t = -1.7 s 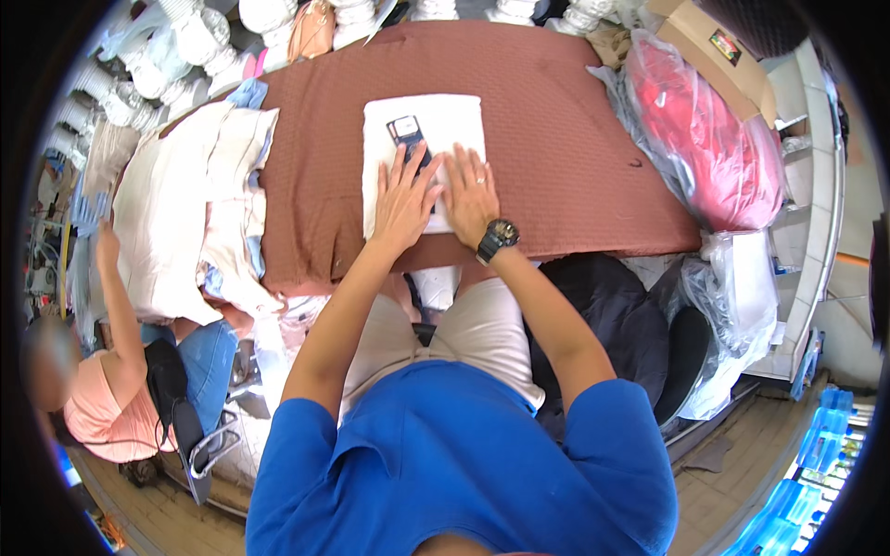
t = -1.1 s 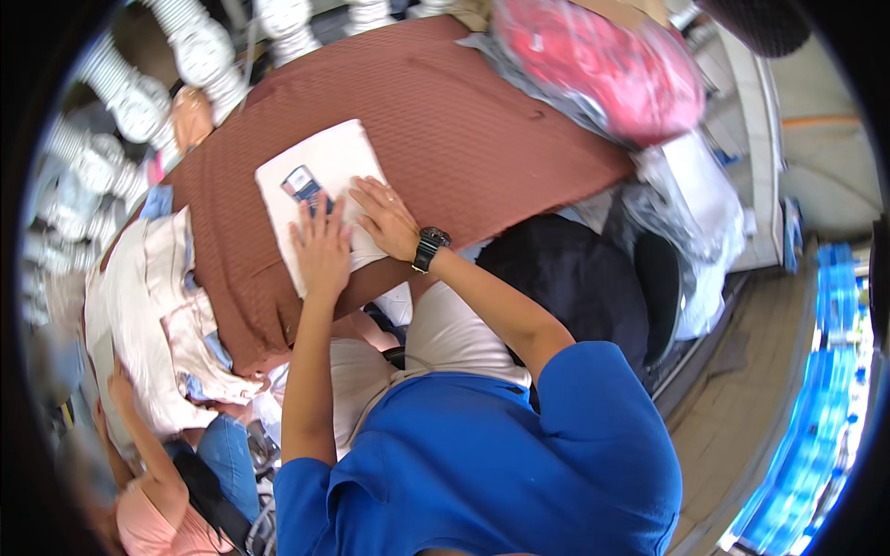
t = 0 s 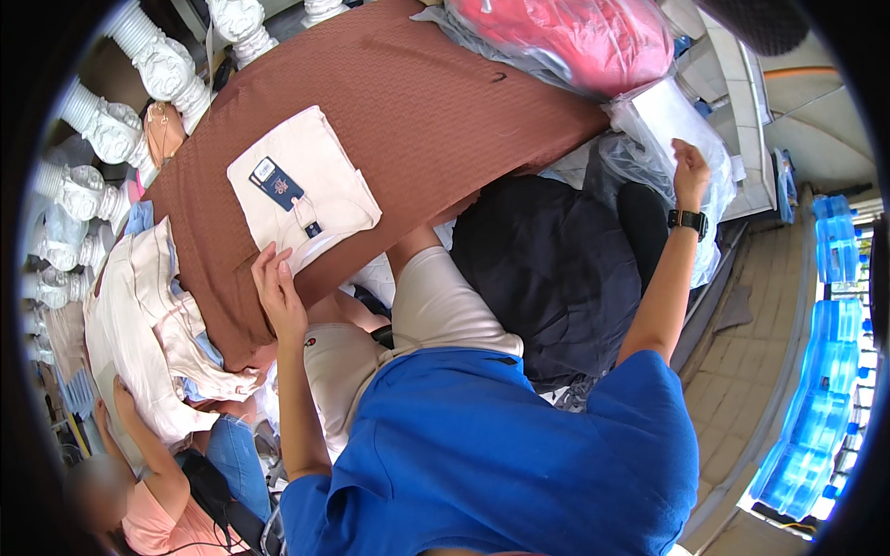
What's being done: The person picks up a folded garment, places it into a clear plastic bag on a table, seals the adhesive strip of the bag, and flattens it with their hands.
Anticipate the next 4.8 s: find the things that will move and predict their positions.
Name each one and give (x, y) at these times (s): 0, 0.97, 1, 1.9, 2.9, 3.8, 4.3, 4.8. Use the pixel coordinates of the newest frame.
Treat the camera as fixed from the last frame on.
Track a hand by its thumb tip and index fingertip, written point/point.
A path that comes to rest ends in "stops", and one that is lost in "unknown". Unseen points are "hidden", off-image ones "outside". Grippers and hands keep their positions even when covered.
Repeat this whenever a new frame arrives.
clear plastic bag: (676, 128) (581, 83) (580, 83) (488, 188) (413, 99) (414, 139) (430, 119) (448, 49)
left hand: (283, 263)/(289, 251) (316, 343)/(317, 328) (321, 342)/(321, 328) (347, 147)/(402, 139) (392, 110)/(370, 74) (444, 138)/(442, 90) (397, 67)/(395, 62) (408, 38)/(399, 37)
right hand: (676, 140)/(673, 138) (568, 95)/(575, 104) (570, 96)/(576, 104) (470, 202)/(453, 176) (512, 157)/(516, 120) (446, 112)/(453, 106) (458, 118)/(473, 94) (505, 6)/(507, 3)

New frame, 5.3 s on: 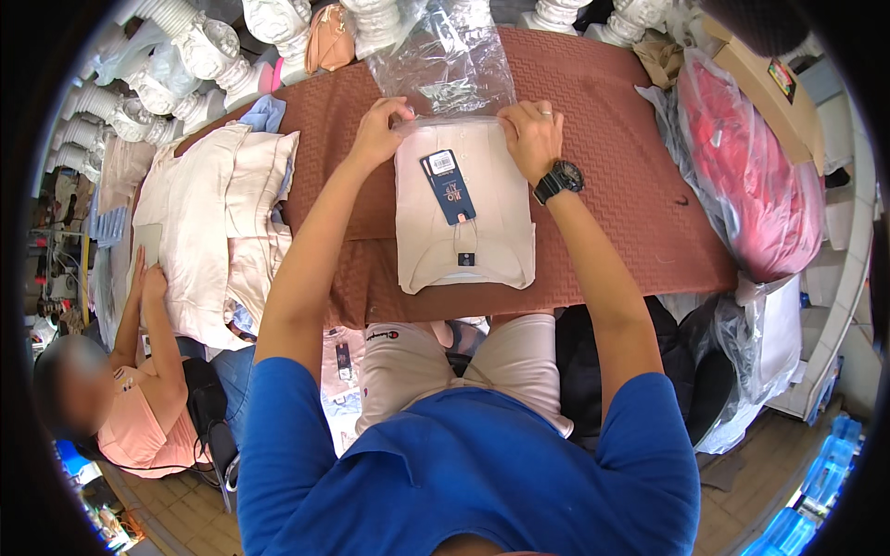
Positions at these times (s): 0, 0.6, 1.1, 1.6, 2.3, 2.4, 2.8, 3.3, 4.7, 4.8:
folded cream shirt with navy tag: (464, 204) (464, 204) (449, 180) (454, 179) (471, 185) (470, 187) (468, 189) (469, 190) (466, 185) (461, 186)
clear plastic bag: (442, 67) (421, 58) (418, 56) (421, 48) (420, 60) (421, 61) (422, 71) (409, 79) (423, 66) (417, 68)
left hand: (417, 128)/(412, 113) (427, 99)/(456, 83) (399, 79)/(429, 47) (395, 81)/(422, 39) (412, 114)/(448, 76) (418, 126)/(453, 88) (450, 143)/(488, 109) (428, 143)/(465, 110) (476, 103)/(515, 78) (470, 101)/(511, 76)
right hand: (507, 119)/(505, 115) (493, 116)/(520, 82) (461, 125)/(479, 117) (465, 128)/(465, 117) (504, 141)/(506, 123) (502, 138)/(504, 121) (503, 115)/(498, 109) (514, 118)/(502, 114) (496, 116)/(505, 103) (499, 118)/(508, 106)

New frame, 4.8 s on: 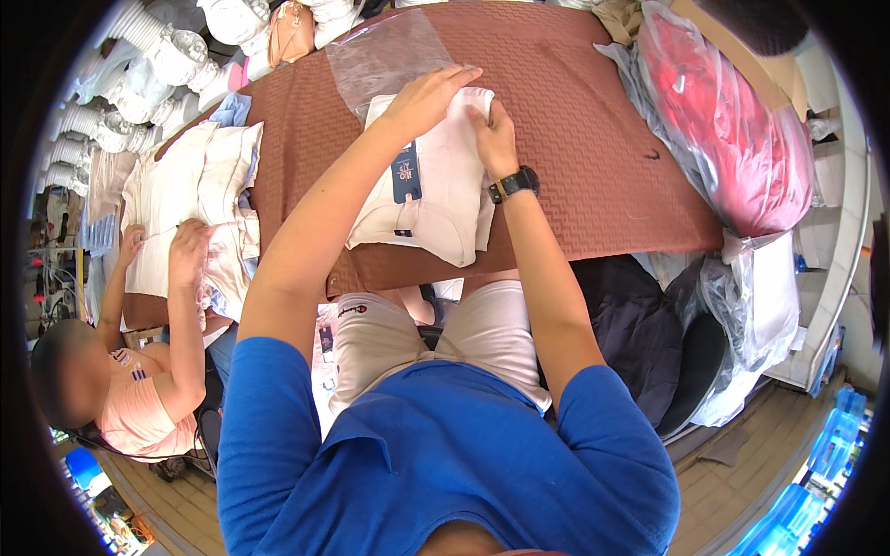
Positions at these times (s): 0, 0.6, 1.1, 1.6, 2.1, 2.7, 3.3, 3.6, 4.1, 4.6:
folded cream shirt with navy tag: (428, 174) (426, 177) (422, 180) (427, 175) (433, 176) (434, 178) (444, 180) (446, 178) (448, 198) (447, 202)
clear plastic bag: (389, 64) (394, 58) (385, 63) (381, 63) (381, 69) (378, 76) (391, 126) stops
left hand: (440, 94)/(479, 69) (412, 72)/(450, 44) (395, 82)/(436, 52) (354, 73)/(377, 27) (357, 62)/(393, 20) (357, 106)/(347, 84) (382, 205)/(369, 187) (395, 194)/(389, 185) (432, 248)/(422, 241) (423, 261)/(427, 262)
right hand: (469, 110)/(479, 99) (463, 120)/(466, 104) (450, 131)/(451, 115) (467, 134)/(468, 118) (481, 120)/(520, 96) (462, 40)/(466, 35) (491, 214)/(515, 193) (477, 217)/(499, 210) (505, 218)/(524, 214) (489, 275)/(481, 275)

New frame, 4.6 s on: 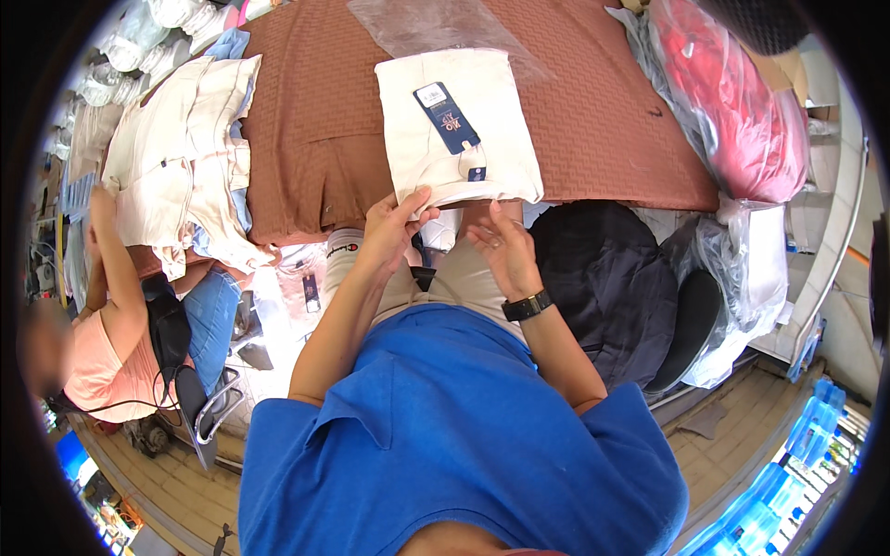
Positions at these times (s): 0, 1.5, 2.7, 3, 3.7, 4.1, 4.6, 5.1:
clear plastic bag: (442, 28) (442, 28) (409, 3) (421, 3) (401, 15) (385, 15) outside outside
left hand: (426, 187)/(429, 191) (430, 114)/(420, 86) (435, 38)/(456, 26) (413, 35)/(453, 15) (376, 30)/(417, 11) (367, 40)/(399, 15) (409, 44)/(442, 20) (397, 37)/(438, 14)
right hand: (494, 206)/(483, 208) (538, 100)/(527, 60) (483, 16)/outside (484, 66)/(503, 68) (448, 40)/(480, 15) (419, 15)/outside (481, 9)/(488, 2) (465, 74)/(471, 71)

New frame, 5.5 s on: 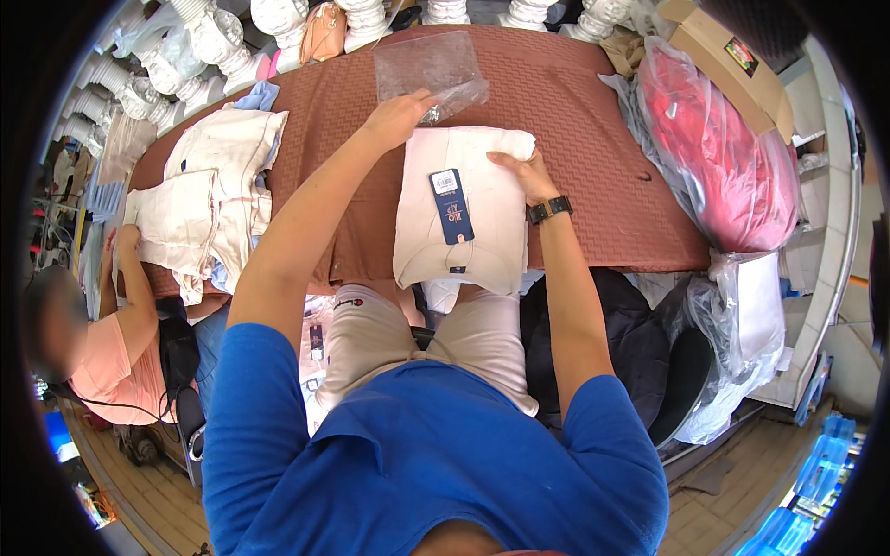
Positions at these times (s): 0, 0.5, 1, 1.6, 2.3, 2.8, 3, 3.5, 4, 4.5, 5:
clear plastic bag: (430, 76) (436, 99) (444, 97) (445, 105) (464, 112) stops
left hand: (409, 115)/(439, 97) (458, 150)/(481, 121) (487, 143)/(511, 122) (490, 154)/(518, 134) (478, 172)/(510, 161) (409, 199)/(397, 176) (413, 228)/(394, 206) (437, 243)/(426, 225) (446, 233)/(447, 229) (454, 240)/(459, 233) (444, 250)/(438, 215)
right hand: (490, 154)/(494, 143) (491, 146)/(491, 135) (505, 132)/(497, 121) (503, 156)/(509, 134) (516, 156)/(536, 147) (529, 184)/(540, 177) (505, 202)/(518, 194) (515, 231)/(533, 224) (517, 230)/(521, 232) (534, 239)/(527, 229) (497, 229)/(497, 216)

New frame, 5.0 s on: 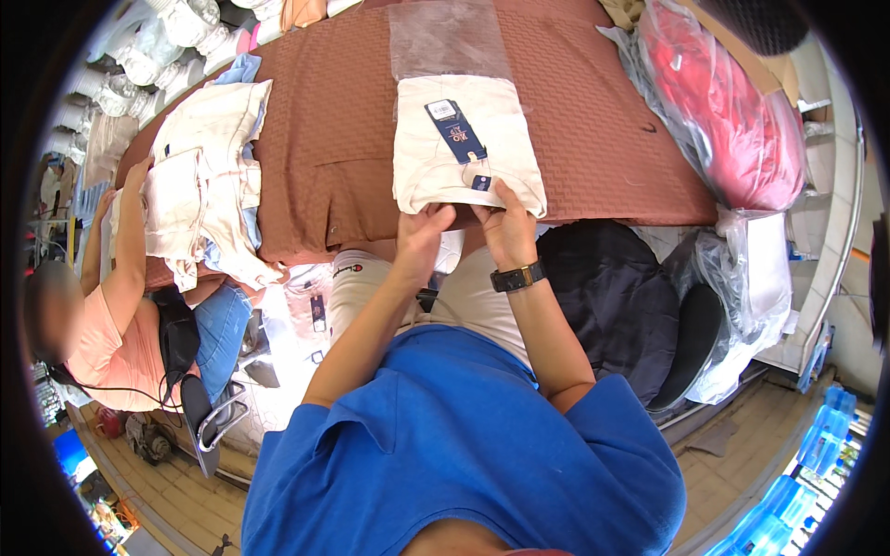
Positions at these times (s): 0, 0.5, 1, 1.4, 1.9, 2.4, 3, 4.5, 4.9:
folded cream shirt with navy tag: (464, 143) (456, 143) (454, 141) (450, 143) (455, 137) (453, 134) (452, 134) (457, 131) (461, 124)
clear plastic bag: (449, 57) (449, 57) (449, 57) (449, 57) (458, 50) (470, 54) stops
left hand: (447, 203)/(438, 168) (465, 174)/(471, 168) (463, 177)/(462, 164) (446, 162)/(452, 154) (458, 162)/(453, 150) (462, 152)/(455, 141) (450, 148)/(448, 144) (453, 145)/(446, 140) (458, 133)/(451, 128)
right hand: (501, 180)/(500, 167) (478, 183)/(474, 175) (463, 234)/(475, 220) (463, 150)/(454, 131) (501, 112)/(480, 89) (502, 118)/(483, 91) (467, 103)/(466, 100) (462, 92)/(463, 90) (477, 101)/(475, 94)

